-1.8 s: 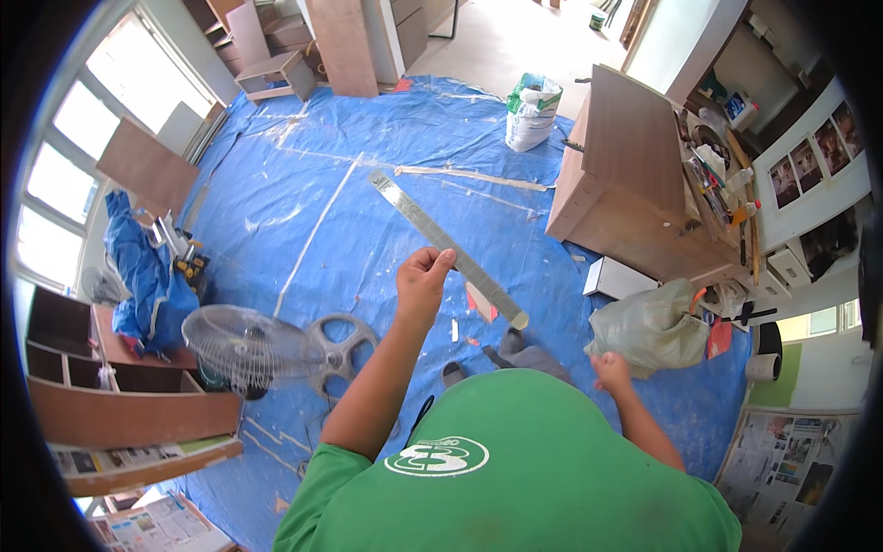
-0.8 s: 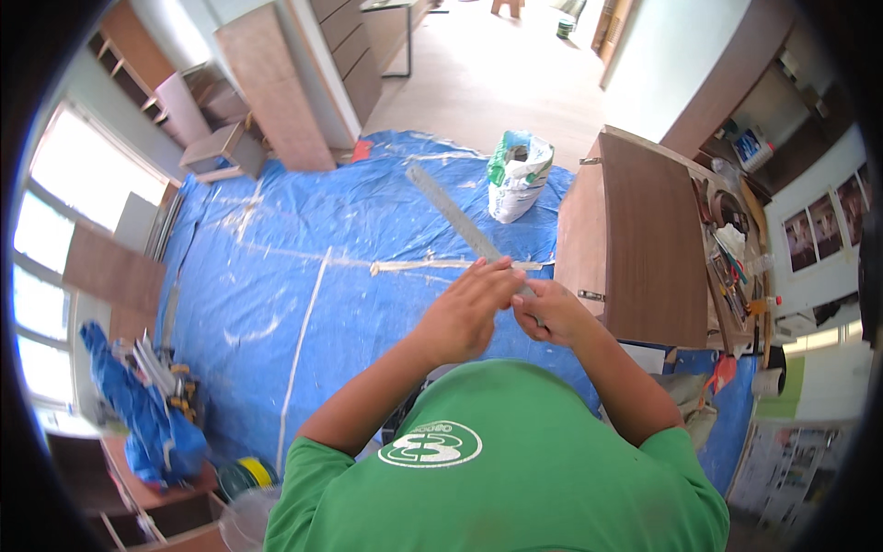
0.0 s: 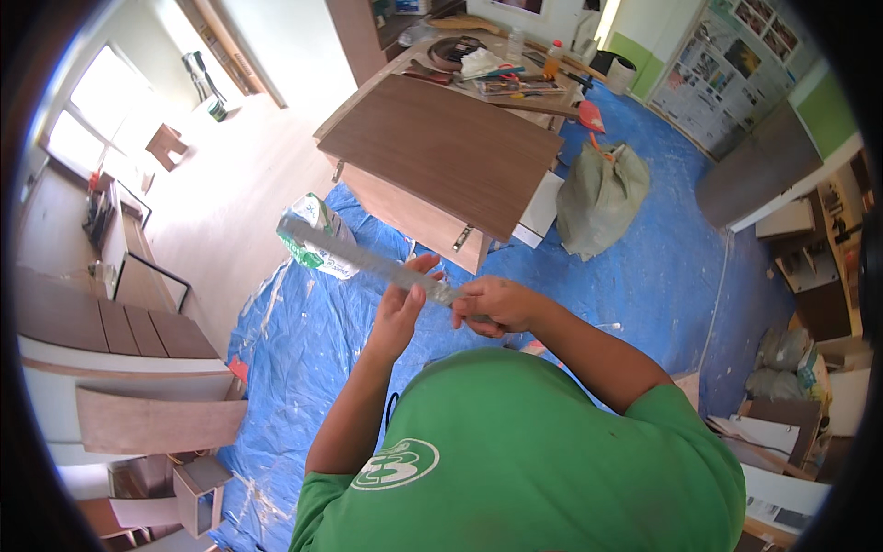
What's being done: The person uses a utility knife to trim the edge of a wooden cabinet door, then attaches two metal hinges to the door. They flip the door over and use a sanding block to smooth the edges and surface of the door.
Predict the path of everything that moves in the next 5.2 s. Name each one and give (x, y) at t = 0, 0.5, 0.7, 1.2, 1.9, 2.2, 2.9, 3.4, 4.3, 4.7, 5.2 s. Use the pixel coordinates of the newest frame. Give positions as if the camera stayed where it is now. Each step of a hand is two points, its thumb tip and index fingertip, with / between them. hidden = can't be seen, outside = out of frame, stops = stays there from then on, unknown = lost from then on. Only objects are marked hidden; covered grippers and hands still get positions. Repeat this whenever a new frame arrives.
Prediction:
steel ruler: (386, 269) (416, 260) (506, 242) (609, 274) (545, 364) (520, 353) (560, 239) (570, 160) (565, 171) stops
left hand: (413, 274)/(434, 276) (449, 275)/(453, 286) (507, 281)/(494, 296) (483, 202)/(482, 174) (516, 269)/(531, 261) (496, 248)/(509, 245) (520, 147)/(530, 131) stops
right hand: (455, 301)/(462, 326) (563, 358)/(564, 360) (543, 333)/(535, 307) (602, 256)/(595, 263) (555, 346)/(543, 358) (528, 333)/(520, 341) (556, 226)/(551, 231) (562, 140)/(562, 145) (567, 149)/(563, 151) (565, 144)/(562, 145) (570, 154)/(573, 158)

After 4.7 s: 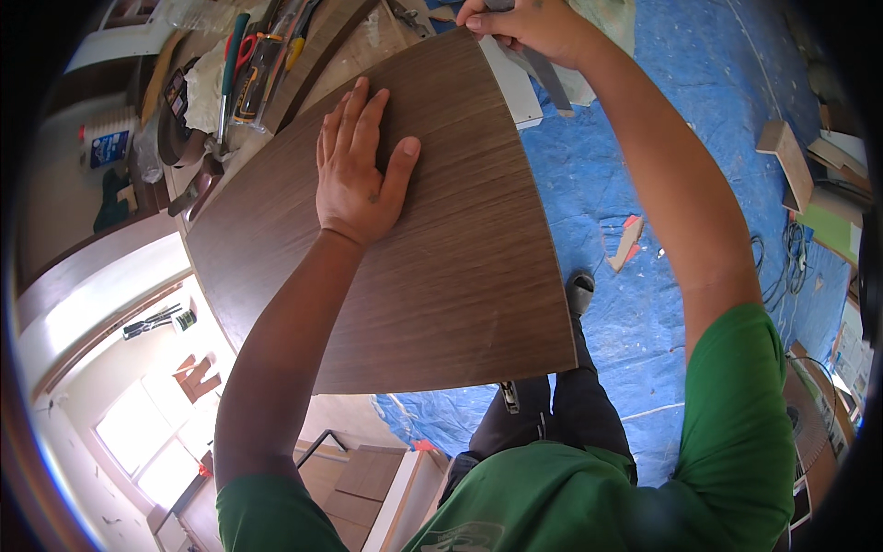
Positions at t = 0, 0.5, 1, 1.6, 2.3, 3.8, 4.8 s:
steel ruler: (531, 52) (538, 66) (545, 78) (556, 88) (508, 60) (514, 68) (538, 82)
right hand: (474, 25)/(468, 28) (495, 23)/(506, 25) (499, 33)/(495, 38) (491, 36)/(477, 34) (490, 45)/(482, 43) (484, 32)/(481, 28) (544, 99)/(538, 92)

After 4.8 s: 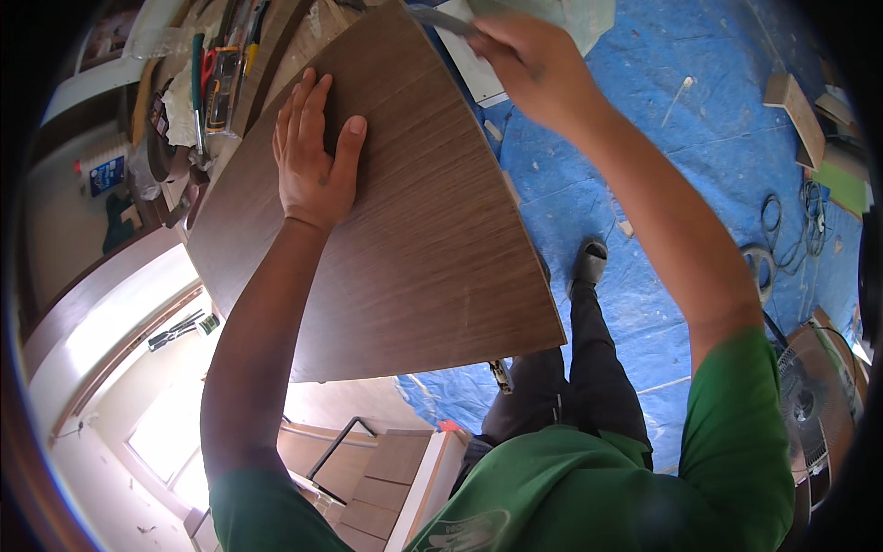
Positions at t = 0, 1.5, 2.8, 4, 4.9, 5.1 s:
steel ruler: (483, 39) (578, 282) (589, 327) (554, 210) (622, 325) (635, 296)
left hand: (361, 118)/(327, 77) (358, 113)/(326, 72) (347, 101)/(315, 63) (423, 211)/(403, 158) (448, 196)/(434, 133) (513, 238)/(524, 196)
right hand: (492, 55)/(485, 49) (578, 274)/(560, 271) (567, 329)/(560, 326) (538, 214)/(531, 209) (604, 320)/(595, 316) (630, 291)/(618, 289)

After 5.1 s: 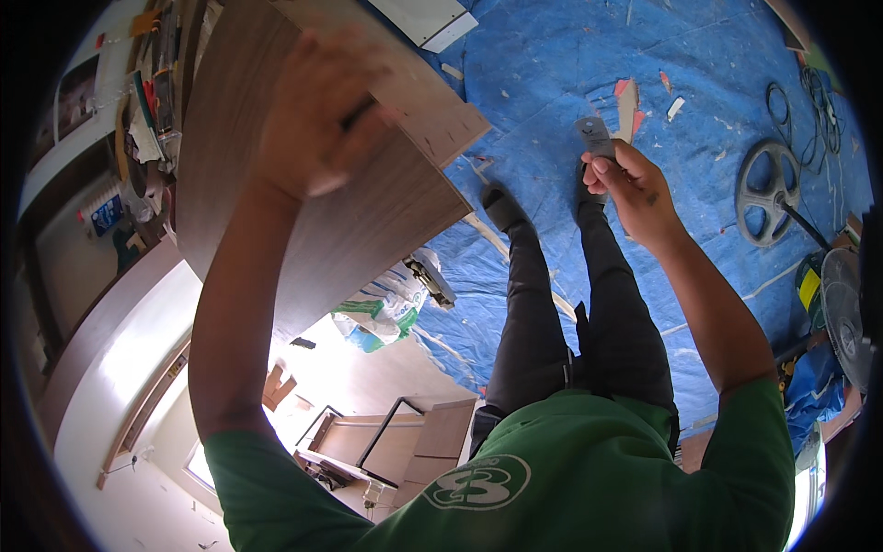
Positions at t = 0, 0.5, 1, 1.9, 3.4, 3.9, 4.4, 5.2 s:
steel ruler: (607, 168) (581, 161) (591, 166) (611, 178) (594, 185) (607, 209) (605, 197) (582, 175)
left hand: (387, 114)/(384, 69) (487, 283)/(508, 263) (281, 154)/(251, 123) (294, 138)/(255, 99) (489, 206)/(480, 209) (474, 216)/(474, 212) (460, 235)/(462, 221) (328, 103)/(319, 33)
right hand: (596, 162)/(583, 166) (565, 153)/(554, 154) (357, 8)/(350, 8) (589, 203)/(574, 193) (578, 186)/(587, 195) (581, 181)/(581, 193) (584, 169)/(573, 177) (559, 155)/(551, 164)

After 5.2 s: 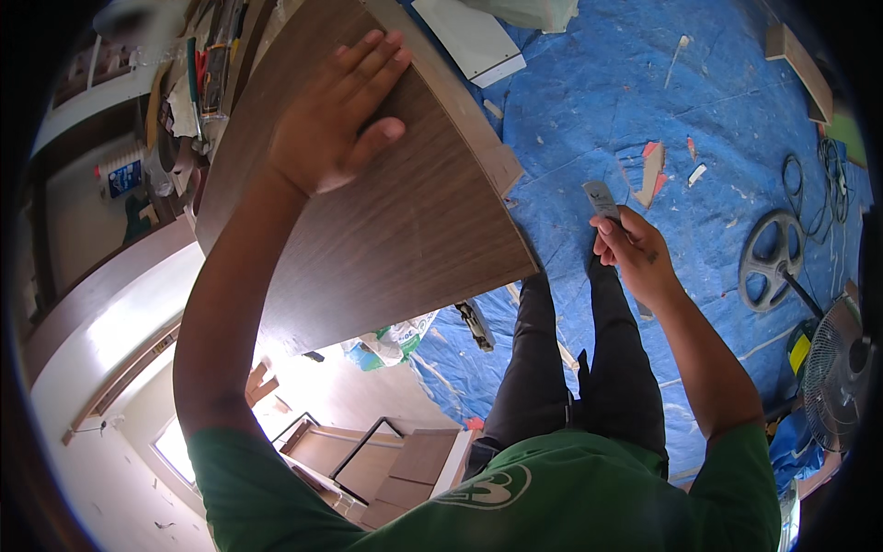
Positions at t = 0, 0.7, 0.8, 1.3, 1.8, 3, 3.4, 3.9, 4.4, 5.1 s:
steel ruler: (618, 241) (598, 217) (597, 206) (504, 52) (427, 31) hidden outside hidden hidden hidden
left hand: (408, 133)/(412, 58) (499, 357)/(544, 293) (462, 269)/(477, 191) (311, 89)/(277, 63) (305, 95)/(278, 66) (306, 99)/(277, 69) unknown
right hand: (601, 221)/(591, 226) (585, 208)/(577, 215) (582, 199)/(574, 205) (475, 40)/(474, 49) outside outside outside outside outside outside

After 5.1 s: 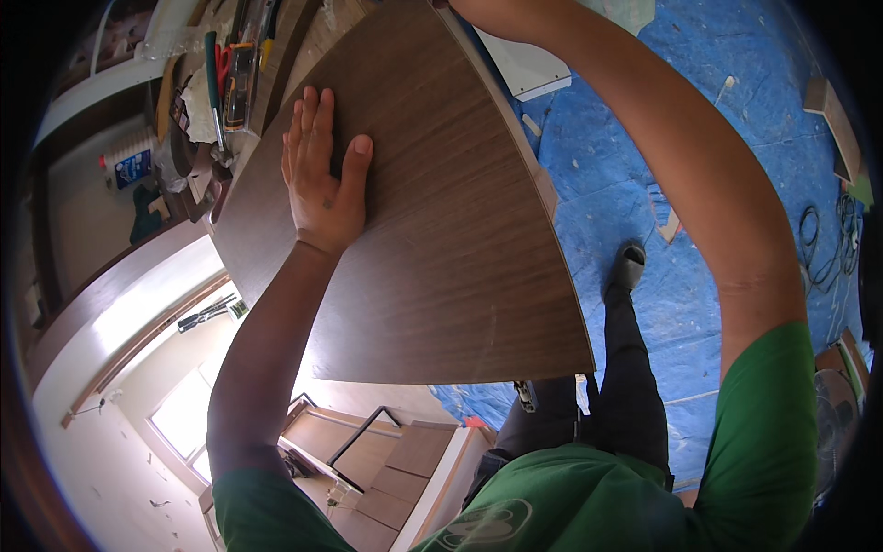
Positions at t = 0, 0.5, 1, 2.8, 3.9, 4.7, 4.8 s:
steel ruler: hidden hidden (589, 172) (622, 334) (646, 365) (678, 333) (672, 359)
right hand: outside outside (571, 179)/(547, 176) (605, 353)/(591, 356) (628, 370)/(619, 362) (670, 287)/(662, 289) (666, 313)/(657, 312)

